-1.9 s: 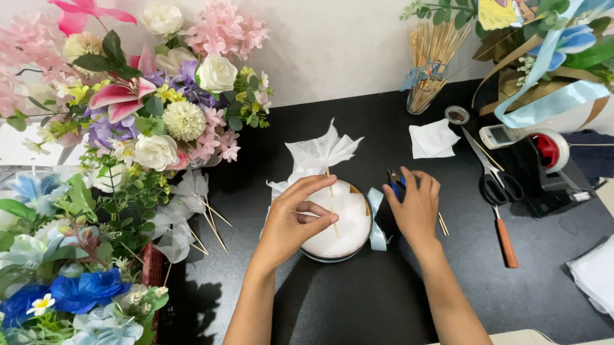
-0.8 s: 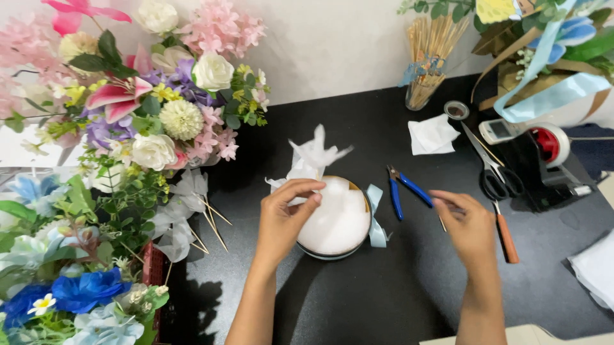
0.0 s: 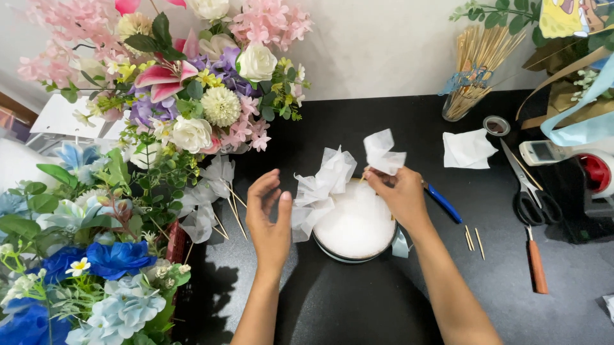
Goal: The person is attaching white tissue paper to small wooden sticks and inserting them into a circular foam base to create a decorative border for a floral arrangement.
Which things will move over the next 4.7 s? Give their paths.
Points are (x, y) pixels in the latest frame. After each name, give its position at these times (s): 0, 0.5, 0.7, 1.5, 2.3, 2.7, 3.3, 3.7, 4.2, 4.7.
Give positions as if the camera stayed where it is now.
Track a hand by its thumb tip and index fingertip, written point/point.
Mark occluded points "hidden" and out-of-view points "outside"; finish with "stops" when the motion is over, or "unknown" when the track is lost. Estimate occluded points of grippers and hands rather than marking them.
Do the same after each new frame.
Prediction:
white tissue pick on wooden stick: (381, 156) (369, 157) (368, 158) (365, 171) stops
left hand: (286, 192)/(277, 179) (334, 244)/(280, 194) (334, 243)/(285, 192) (334, 245)/(294, 193) (333, 247)/(291, 195) (331, 246)/(287, 195) (329, 194)/(328, 169) (307, 186)/(312, 173) (283, 187)/(301, 172) (287, 190)/(305, 180)
right hand: (364, 176)/(369, 171) (358, 173)/(358, 170) (358, 175)/(357, 170) (352, 182)/(356, 179) (353, 161)/(346, 148) (352, 163)/(347, 157) (365, 166)/(348, 160) (398, 160)/(388, 158) (337, 196)/(340, 196) (337, 193)/(336, 195)

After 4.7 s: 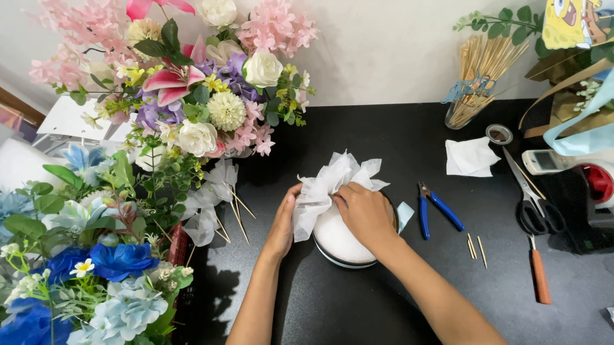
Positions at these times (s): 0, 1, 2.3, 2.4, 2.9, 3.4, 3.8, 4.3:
white tissue pick on wooden stick: (224, 175) (224, 175) (224, 175) (222, 181) (264, 186) (361, 172) (371, 168) (376, 173)
blue-handled cutting pliers: (431, 205) (431, 205) (431, 205) (431, 205) (431, 205) (431, 205) (429, 200) (395, 246)
left hand: (290, 194)/(309, 184) (294, 193)/(314, 192) (156, 211)/(172, 198) (160, 209)/(174, 197) (228, 213)/(234, 216) (362, 226)/(367, 220) (371, 223)/(375, 201) (371, 239)/(377, 207)
right hand: (340, 197)/(340, 199) (341, 202)/(340, 200) (237, 210)/(236, 202) (239, 211)/(238, 206) (256, 261)/(254, 249) (390, 227)/(389, 224) (421, 219)/(449, 198) (396, 254)/(386, 238)

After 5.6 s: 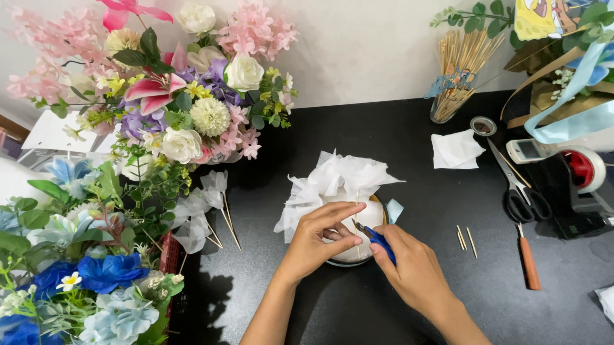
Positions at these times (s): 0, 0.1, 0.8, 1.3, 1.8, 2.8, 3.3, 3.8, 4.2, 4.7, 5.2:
white tissue pick on wooden stick: (366, 178) (365, 177) (364, 179) (361, 178) (361, 177) (360, 172) (358, 175) (359, 183) (405, 172) (384, 167) (376, 167)
blue-handled cutting pliers: (377, 241) (379, 241) (381, 243) (379, 244) (378, 246) (431, 204) stops
short wooden stick offcut: hidden hidden hidden hidden (358, 252) (359, 249) (454, 215) (460, 228) (464, 236) stops
left hand: (362, 241)/(364, 208) (361, 241)/(363, 208) (361, 243)/(364, 210) (360, 243)/(362, 208) (360, 245)/(361, 210) (360, 243)/(356, 198) (353, 237)/(352, 199) (354, 229)/(352, 223) (358, 222)/(359, 215) (344, 213)/(356, 183) (341, 213)/(351, 182)
right hand: (374, 245)/(374, 235) (375, 245)/(374, 234) (378, 247)/(377, 237) (379, 247)/(376, 237) (372, 252)/(375, 241) (371, 248)/(370, 223) (450, 223)/(454, 219) (416, 218)/(412, 216) (385, 194)/(386, 189) (369, 185)/(377, 181) (363, 182)/(367, 187)

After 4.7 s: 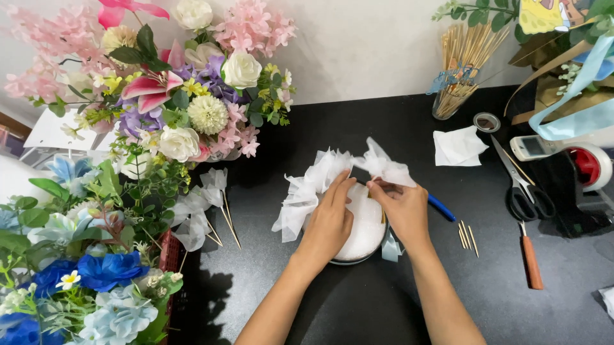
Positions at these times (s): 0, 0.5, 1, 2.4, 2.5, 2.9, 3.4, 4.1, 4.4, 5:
white tissue pick on wooden stick: (383, 166) (377, 166) (366, 171) (363, 182) (365, 185) (365, 185) (361, 180) stops
left hand: (342, 212)/(354, 181) (339, 212)/(349, 181) (342, 209)/(351, 178) (289, 207)/(304, 196) (281, 198)/(290, 185) (288, 199)/(288, 180) (287, 206)/(291, 192) (208, 203)/(212, 201) (168, 215)/(174, 211) (165, 217)/(167, 210)
right hand: (368, 184)/(376, 179) (361, 180)/(366, 185) (356, 187)/(364, 185) (371, 193)/(370, 190) (367, 195)/(372, 178) (378, 203)/(382, 191) (373, 195)/(376, 186) (394, 186)/(394, 186) (309, 293)/(301, 296) (221, 240)/(232, 238)

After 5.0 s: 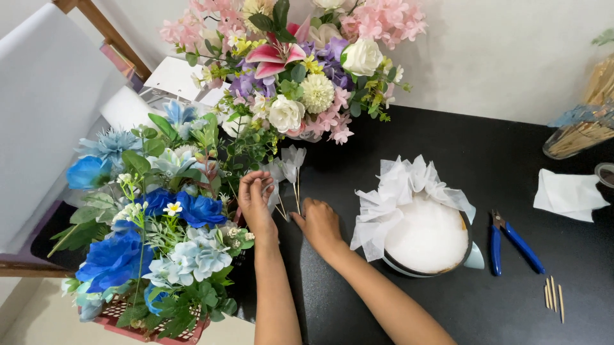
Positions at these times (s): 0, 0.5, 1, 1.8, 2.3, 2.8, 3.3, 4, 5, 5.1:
white tissue pick on wooden stick: (290, 170) (300, 171) (381, 185) (452, 174) (461, 176) (462, 184) (466, 191) (445, 190) (445, 194) (444, 196)
blue-handled cutting pliers: (505, 238) (505, 238) (505, 238) (517, 234) (511, 261) (488, 271) (480, 273) (520, 234) (593, 253) (593, 253)
short wooden stick offcut: hidden hidden hidden hidden hidden hidden hidden (461, 268) (506, 259) (563, 263)
left hand: (258, 180)/(262, 174) (270, 178)/(273, 174) (343, 205)/(347, 197) (466, 242)/(476, 216) (464, 252)/(485, 218) (462, 261)/(482, 227) (460, 264)/(483, 235) (458, 268)/(475, 229) (465, 254)/(479, 237) (462, 248)/(473, 241)
right hand: (295, 216)/(306, 217) (306, 219)/(307, 219) (365, 259)/(366, 247) (498, 250)/(539, 236) (509, 272)/(491, 248) (471, 272)/(465, 263) (460, 275)/(462, 263) (500, 239)/(522, 229) (496, 269)/(500, 263) (554, 275)/(554, 269)

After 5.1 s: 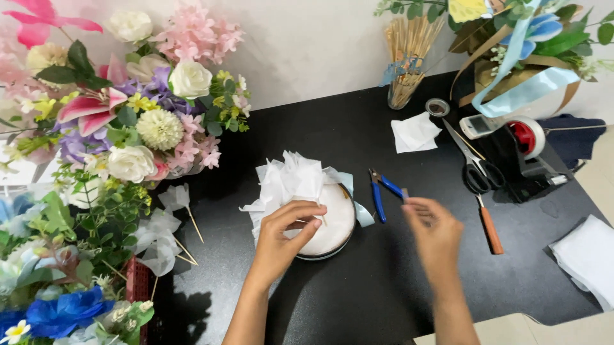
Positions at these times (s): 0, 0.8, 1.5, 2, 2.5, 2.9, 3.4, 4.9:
white tissue pick on wooden stick: (332, 176) (332, 176) (312, 164) (308, 170) (308, 170) (308, 170) hidden hidden
white tissue pick on wooden stick: (304, 180) (343, 179) (349, 164) (341, 161) (338, 156) (334, 156) (329, 163) (322, 170)
short wooden stick offcut: (405, 196) (400, 220) stops
left hand: (320, 222)/(326, 212) (320, 216)/(325, 209) (306, 169)/(305, 160) (240, 174)/(244, 162) (281, 250)/(259, 210) (296, 250)/(279, 215) stops
right hand: (404, 207)/(404, 202) (338, 203)/(337, 199) (329, 182)/(336, 177) (328, 177)/(330, 171) (328, 173)/(332, 176) (326, 175)/(327, 176) (324, 180)/(322, 178) (323, 182)/(342, 189)

